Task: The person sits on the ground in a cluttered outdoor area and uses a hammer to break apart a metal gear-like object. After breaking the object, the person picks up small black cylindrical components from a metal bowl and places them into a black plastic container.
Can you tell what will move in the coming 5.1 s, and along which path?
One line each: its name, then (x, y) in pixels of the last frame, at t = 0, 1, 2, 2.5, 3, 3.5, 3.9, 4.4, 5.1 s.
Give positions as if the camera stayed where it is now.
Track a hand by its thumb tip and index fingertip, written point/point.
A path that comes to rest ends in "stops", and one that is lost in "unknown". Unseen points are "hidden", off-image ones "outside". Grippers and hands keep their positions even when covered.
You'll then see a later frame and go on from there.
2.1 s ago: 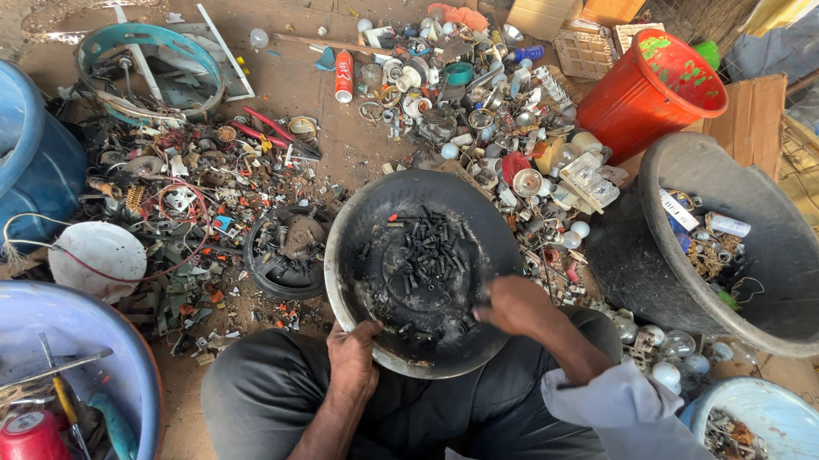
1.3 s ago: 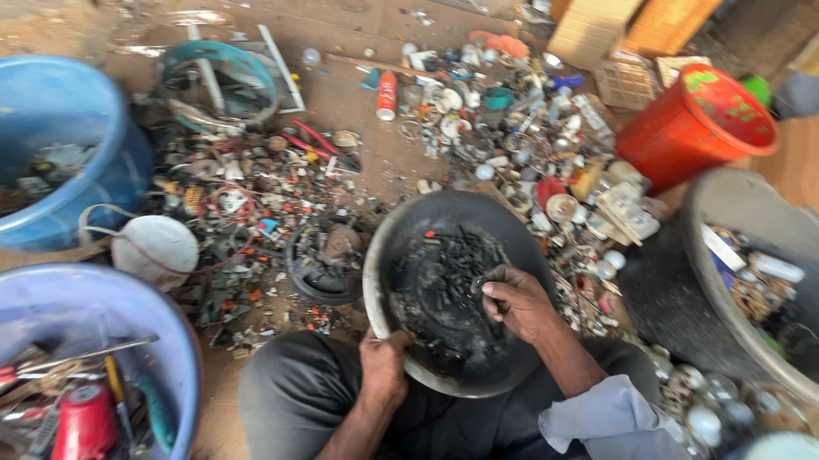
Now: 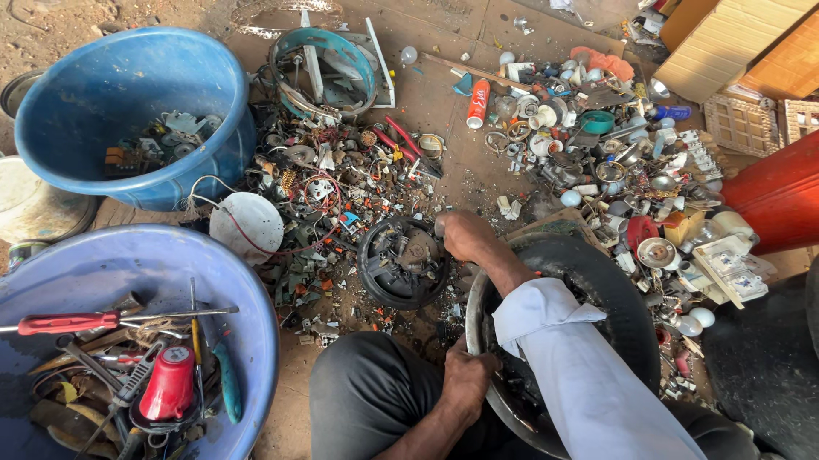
small dark round magnet: (439, 229) (569, 342) (437, 235) (538, 233) (585, 330) (595, 326) (441, 239) (584, 306) (515, 289)
right hand: (450, 234)/(441, 230) (578, 353)/(568, 337) (450, 245)/(442, 238) (532, 233)/(528, 224) (599, 319)/(585, 314) (596, 330)/(591, 310) (441, 253)/(442, 234) (570, 313)/(568, 301) (515, 295)/(509, 279)

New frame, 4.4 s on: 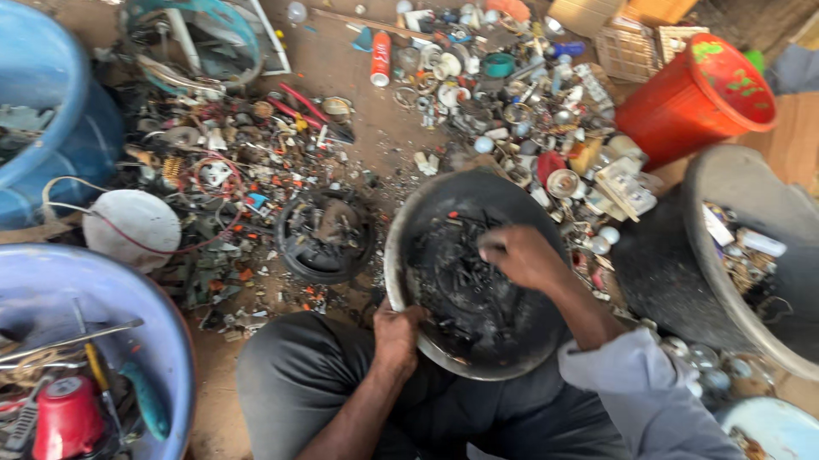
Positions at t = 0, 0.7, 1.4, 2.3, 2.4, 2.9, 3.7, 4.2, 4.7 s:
small dark round magnet: (490, 245) (421, 243) (460, 235) (511, 285) (514, 290) (505, 303) (506, 232) (489, 254) (351, 188)
right hand: (478, 255)/(476, 244) (421, 249)/(414, 234) (457, 242)/(454, 230) (509, 293)/(502, 280) (508, 298)/(504, 283) (506, 307)/(499, 303) (527, 226)/(519, 222) (478, 258)/(482, 248) (354, 197)/(355, 187)

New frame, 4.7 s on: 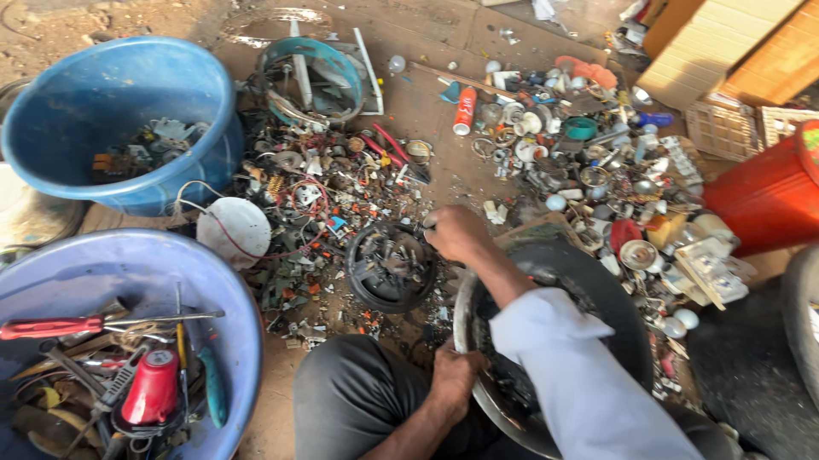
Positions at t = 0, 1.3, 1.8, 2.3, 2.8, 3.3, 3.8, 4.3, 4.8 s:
small dark round magnet: (429, 227) (571, 283) (574, 327) (576, 327) (545, 324) (458, 254) (429, 248) (429, 248) (435, 251)
right hand: (431, 236)/(433, 227) (571, 270)/(561, 280) (568, 330)/(567, 326) (572, 323)/(570, 317) (542, 333)/(544, 321) (460, 263)/(457, 253) (429, 259)/(432, 254) (435, 261)/(433, 256) (447, 265)/(450, 266)

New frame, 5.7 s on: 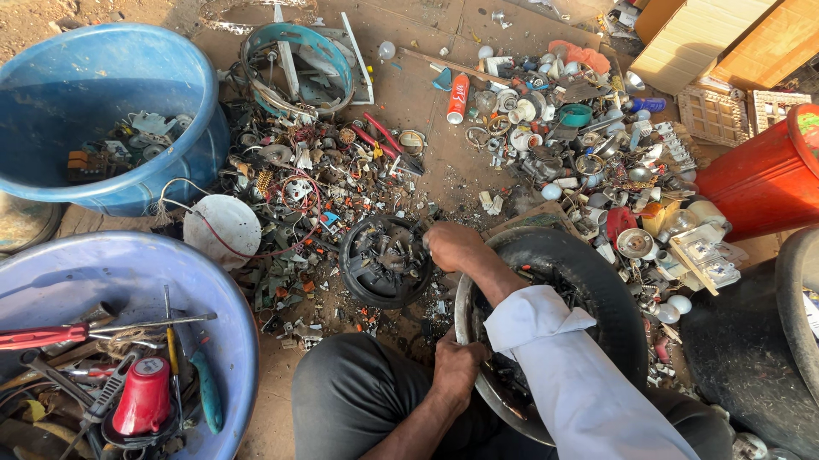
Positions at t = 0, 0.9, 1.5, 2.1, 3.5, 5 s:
round blackened metal bowl: (552, 337) (552, 337) (550, 334) (541, 324) (542, 327) (542, 332)
small dark round magnet: (425, 240) (425, 240) (437, 220) (564, 297) (556, 302) (443, 229)
right hand: (441, 254)/(434, 253) (442, 253)/(434, 250) (433, 231)/(436, 225) (561, 303)/(559, 292) (565, 302)/(554, 289) (446, 235)/(441, 236)

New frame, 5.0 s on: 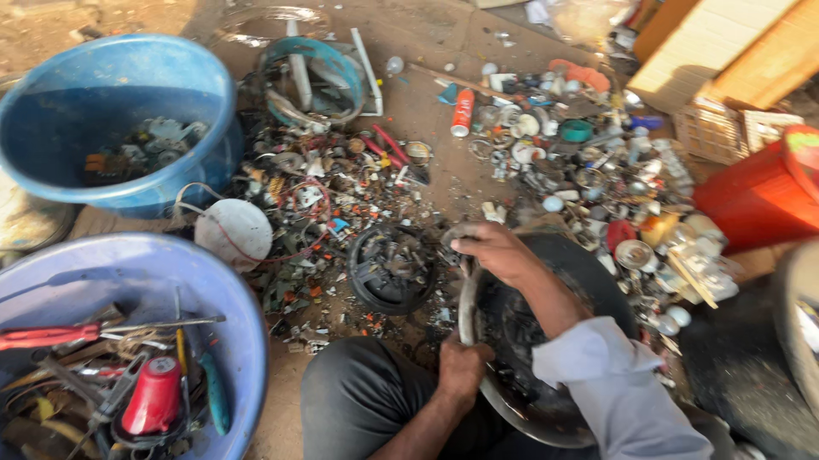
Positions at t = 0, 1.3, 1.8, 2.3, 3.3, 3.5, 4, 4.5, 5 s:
small dark round magnet: (453, 238) (529, 306) (522, 324) (531, 329) (425, 228) (424, 234) (432, 224) (585, 317) (582, 335)
right hand: (456, 244)/(451, 244) (548, 295)/(539, 293) (520, 330)/(518, 308) (526, 331)/(525, 321) (419, 230)/(421, 227) (419, 237)/(420, 231) (427, 231)/(429, 222) (576, 315)/(575, 306) (578, 338)/(576, 333)

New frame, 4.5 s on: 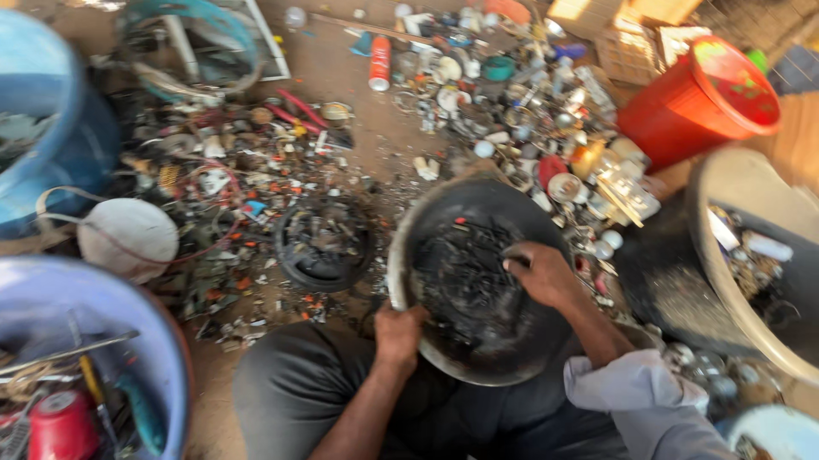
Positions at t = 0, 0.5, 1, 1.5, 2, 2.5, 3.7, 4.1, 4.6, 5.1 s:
small dark round magnet: (512, 261) (512, 279) (456, 250) (322, 204) (324, 198) (358, 192) (492, 284) (493, 290) (489, 279) (334, 199)
left hand: (422, 311)/(418, 298) (420, 310)/(414, 296) (415, 307)/(408, 301) (421, 296)/(416, 289) (420, 293)/(416, 288) (421, 309)/(417, 299) (420, 305)/(416, 297) stops
right hand: (503, 261)/(502, 252) (509, 283)/(506, 278) (452, 255)/(451, 247) (322, 211)/(321, 202) (319, 204)/(320, 195) (354, 200)/(354, 189) (494, 294)/(490, 278) (488, 298)/(486, 280) (483, 288)/(483, 267) (342, 212)/(330, 189)

